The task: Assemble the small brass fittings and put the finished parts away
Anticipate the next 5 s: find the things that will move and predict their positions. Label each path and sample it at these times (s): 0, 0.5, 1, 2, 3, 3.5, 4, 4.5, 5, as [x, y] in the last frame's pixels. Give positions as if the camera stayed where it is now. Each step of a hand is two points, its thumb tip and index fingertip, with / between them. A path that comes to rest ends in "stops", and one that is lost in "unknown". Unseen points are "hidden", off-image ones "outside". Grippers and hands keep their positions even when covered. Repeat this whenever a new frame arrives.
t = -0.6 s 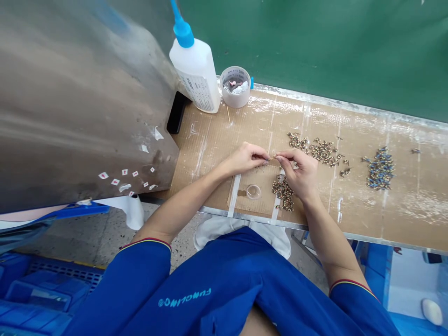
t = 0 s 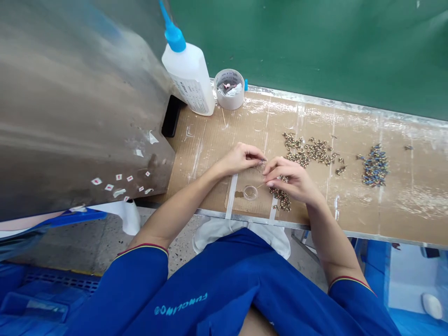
small brass fitting: hidden hidden [285, 158] [269, 153] [267, 156] [264, 154] [265, 152] [264, 159] [263, 160]
left hand: [260, 163]/[266, 164] [262, 160]/[265, 160] [262, 160]/[264, 158] [265, 156]/[264, 160] [263, 158]/[262, 161] [263, 155]/[260, 160] [267, 154]/[262, 159] [260, 159]/[256, 165] [259, 161]/[258, 168]
right hand: [265, 182]/[264, 185] [288, 154]/[283, 155] [287, 157]/[286, 159] [266, 154]/[268, 155] [262, 157]/[264, 159] [261, 155]/[262, 158] [262, 153]/[263, 153] [260, 158]/[265, 163] [261, 160]/[266, 166]

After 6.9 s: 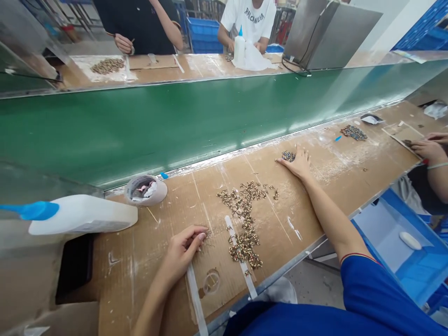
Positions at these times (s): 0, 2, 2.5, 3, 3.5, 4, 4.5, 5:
pile of blue and brass assembled parts: [288, 156] [266, 157] stops
small pale purple bead: hidden hidden hidden hidden [186, 268] [203, 237] [196, 235] [203, 230]
right hand: [275, 160]/[295, 144] [302, 205]/[302, 189] [301, 205]/[298, 193] [303, 206]/[302, 198] [288, 176]/[287, 174] [219, 259]/[220, 256] [208, 287]/[212, 285] [214, 283]/[219, 290]

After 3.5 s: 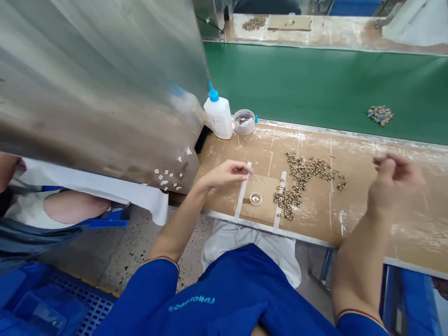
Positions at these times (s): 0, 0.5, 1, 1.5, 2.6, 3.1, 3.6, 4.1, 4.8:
thin wooden glue stick: hidden hidden [254, 195] [259, 196] [275, 169] [275, 170] [275, 169] [256, 195] hidden
small pale purple bead: [250, 172] [266, 164] [264, 159] [266, 162] [271, 173] stops
left hand: [250, 178]/[252, 176] [267, 166]/[269, 165] [268, 159]/[271, 163] [271, 162]/[269, 165] [272, 178]/[269, 177] [270, 177]/[269, 177] stops
right hand: [381, 160]/[379, 160] [274, 179]/[271, 182] [256, 192]/[255, 196] [260, 193]/[258, 201] [279, 166]/[280, 170] [278, 168]/[279, 171] [280, 166]/[281, 170] [257, 194]/[257, 198] [292, 169]/[294, 171]

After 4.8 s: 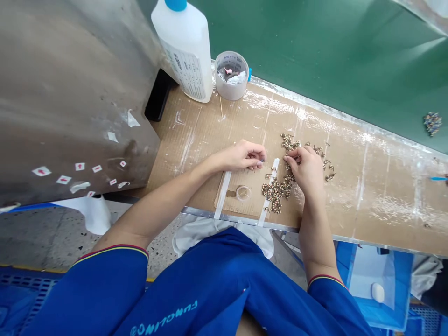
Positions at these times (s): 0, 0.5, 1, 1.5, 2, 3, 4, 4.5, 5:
small pale purple bead: [262, 163] [262, 163] [263, 153] [265, 153] [264, 154] [264, 160] [261, 158] stops
small brass fitting: [286, 157] [294, 152] [273, 155] [270, 153] [268, 153] [266, 158] [266, 157] [265, 156] [267, 153]
left hand: [259, 164]/[262, 164] [260, 163]/[263, 163] [261, 157]/[263, 159] [262, 155]/[262, 159] [261, 156]/[259, 161] [262, 160]/[257, 165] [262, 159]/[256, 164] [261, 160]/[254, 164] [265, 156]/[256, 163]
right hand: [285, 156]/[288, 158] [290, 152]/[291, 153] [273, 157]/[273, 154] [271, 154]/[270, 152] [267, 155]/[268, 153] [264, 161]/[267, 163] [265, 158]/[265, 161] [263, 156]/[265, 161] [266, 154]/[266, 158]

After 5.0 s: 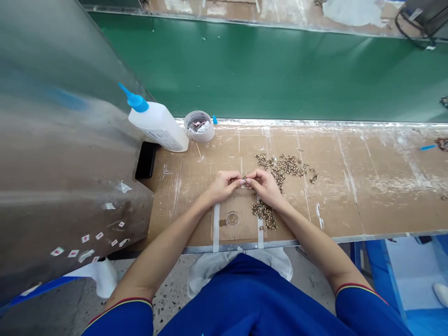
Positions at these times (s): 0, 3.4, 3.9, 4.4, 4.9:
small pale purple bead: [243, 181] [327, 148] [328, 148] [322, 146] [322, 146]
small brass fitting: [245, 178] [323, 148] [325, 147] [320, 147] [320, 147]
small pale purple bead: hidden hidden [208, 200] [239, 167] [242, 168]
right hand: [241, 181]/[247, 181] [331, 153]/[334, 148] [332, 149]/[335, 144] [254, 168]/[252, 169] [231, 222]/[232, 219]

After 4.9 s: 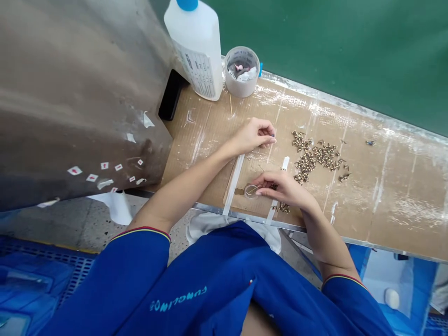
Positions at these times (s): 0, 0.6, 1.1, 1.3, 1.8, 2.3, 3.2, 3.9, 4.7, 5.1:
thin wooden glue stick: [253, 190] [250, 190] [250, 191] [262, 181] [291, 151] [289, 153] [289, 155] [256, 190] [277, 174] [292, 155]
small pale purple bead: [274, 139] [276, 137] [277, 143] [280, 151] [282, 156] stops
left hand: [274, 142]/[272, 140] [275, 141]/[274, 139] [275, 146]/[276, 144] [277, 153]/[278, 152] [280, 160]/[280, 160] stops
right hand: [252, 192]/[250, 190] [250, 187]/[247, 190] [252, 187]/[251, 191] [266, 177]/[264, 181] [301, 146]/[299, 148] [296, 150]/[294, 151] [294, 154]/[290, 159] [259, 188]/[256, 193] [278, 170]/[276, 173] [302, 151]/[298, 152]

